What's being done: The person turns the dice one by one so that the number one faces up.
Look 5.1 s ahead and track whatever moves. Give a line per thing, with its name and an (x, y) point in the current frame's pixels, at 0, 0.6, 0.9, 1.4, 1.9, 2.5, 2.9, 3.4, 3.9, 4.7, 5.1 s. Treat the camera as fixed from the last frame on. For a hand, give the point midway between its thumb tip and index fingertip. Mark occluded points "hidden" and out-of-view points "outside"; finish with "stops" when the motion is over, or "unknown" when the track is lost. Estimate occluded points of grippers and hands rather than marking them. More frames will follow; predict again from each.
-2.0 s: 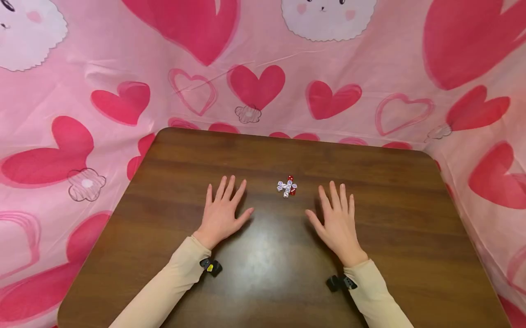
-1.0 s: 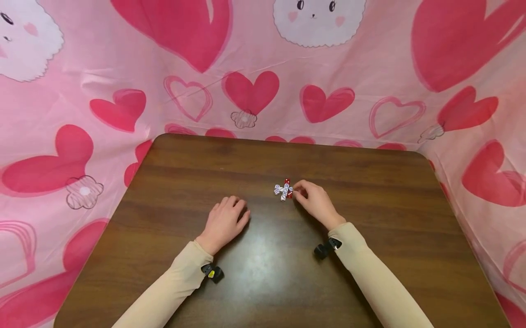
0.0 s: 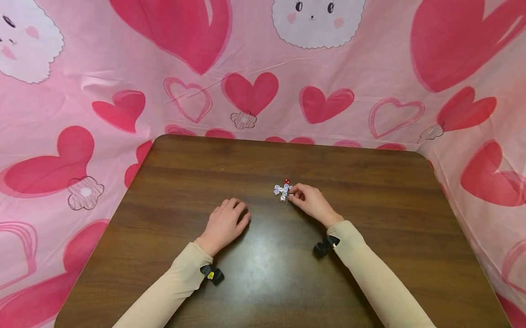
red die: (290, 195) (291, 196) (292, 198) (292, 198) (292, 200) (294, 216) (295, 220) stops
left hand: (247, 214) (246, 214) (245, 214) (245, 214) (245, 214) (245, 214) (250, 212) (272, 206) (284, 197) (284, 204) (285, 203)
right hand: (290, 198) (290, 200) (290, 200) (291, 202) (292, 204) (296, 219) (296, 223) stops

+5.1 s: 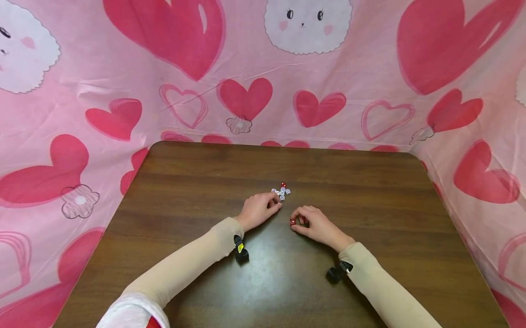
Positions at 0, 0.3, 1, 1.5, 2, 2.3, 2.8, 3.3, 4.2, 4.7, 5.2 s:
white die: (279, 205) (279, 207) (278, 208) (279, 215) (282, 223) stops
left hand: (281, 206) (281, 209) (280, 212) (278, 218) (281, 227) stops
right hand: (291, 227) (291, 227) (291, 227) (292, 227) (288, 227) (287, 227) (287, 223) (293, 196) (288, 196) stops

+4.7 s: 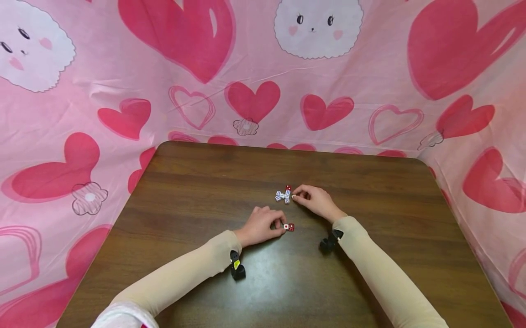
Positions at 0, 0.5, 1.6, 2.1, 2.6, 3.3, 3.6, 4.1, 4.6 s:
white die: (293, 196) (294, 197) (297, 214) (297, 226) stops
left hand: (286, 231) (286, 231) (286, 231) (286, 231) (286, 230) (284, 225) (285, 228) (284, 228) (275, 199)
right hand: (294, 198) (293, 199) (297, 218) (298, 230) stops

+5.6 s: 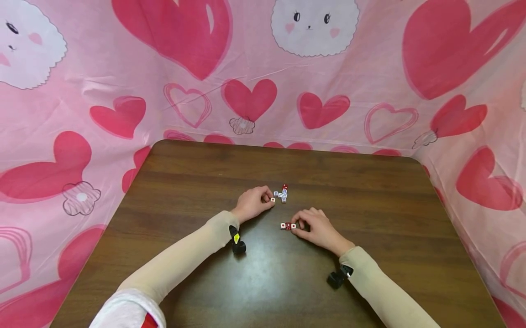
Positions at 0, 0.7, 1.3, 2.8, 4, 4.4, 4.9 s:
white die: (273, 200) (272, 209) (276, 223) stops
white die: (284, 199) (284, 199) (284, 199) (284, 199) (286, 202) (286, 204) (289, 209)
left hand: (273, 202) (272, 213) (276, 228) stops
right hand: (293, 231) (294, 231) (293, 231) (290, 198) (286, 204) (286, 206) (289, 212)

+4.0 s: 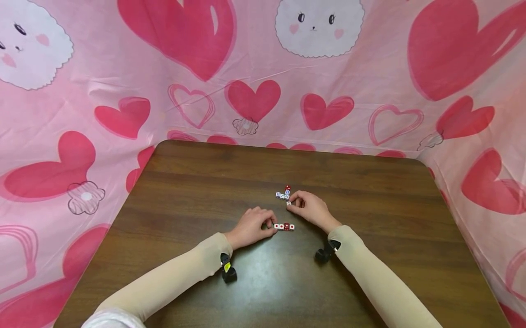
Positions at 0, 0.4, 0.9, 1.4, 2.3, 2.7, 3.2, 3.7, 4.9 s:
white die: (288, 203) (289, 205) (292, 210) (298, 222) stops
left hand: (276, 231) (276, 231) (276, 231) (276, 231) (277, 231) (272, 208) (279, 193) (279, 196) (278, 203)
right hand: (289, 205) (289, 207) (292, 213) (299, 227) (297, 232) stops

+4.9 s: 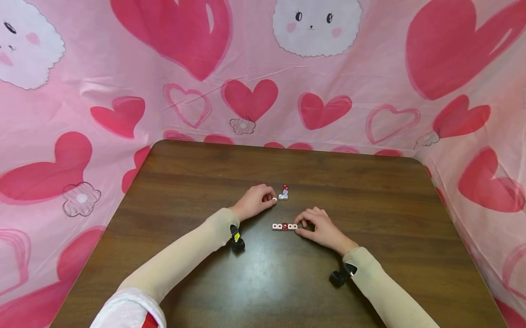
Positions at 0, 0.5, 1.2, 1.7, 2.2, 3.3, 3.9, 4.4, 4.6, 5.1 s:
white die: (275, 200) (267, 215) (269, 224) stops
left hand: (276, 203) (268, 218) (269, 229) stops
right hand: (296, 231) (296, 231) (295, 231) (291, 229) (291, 201) (287, 200) stops

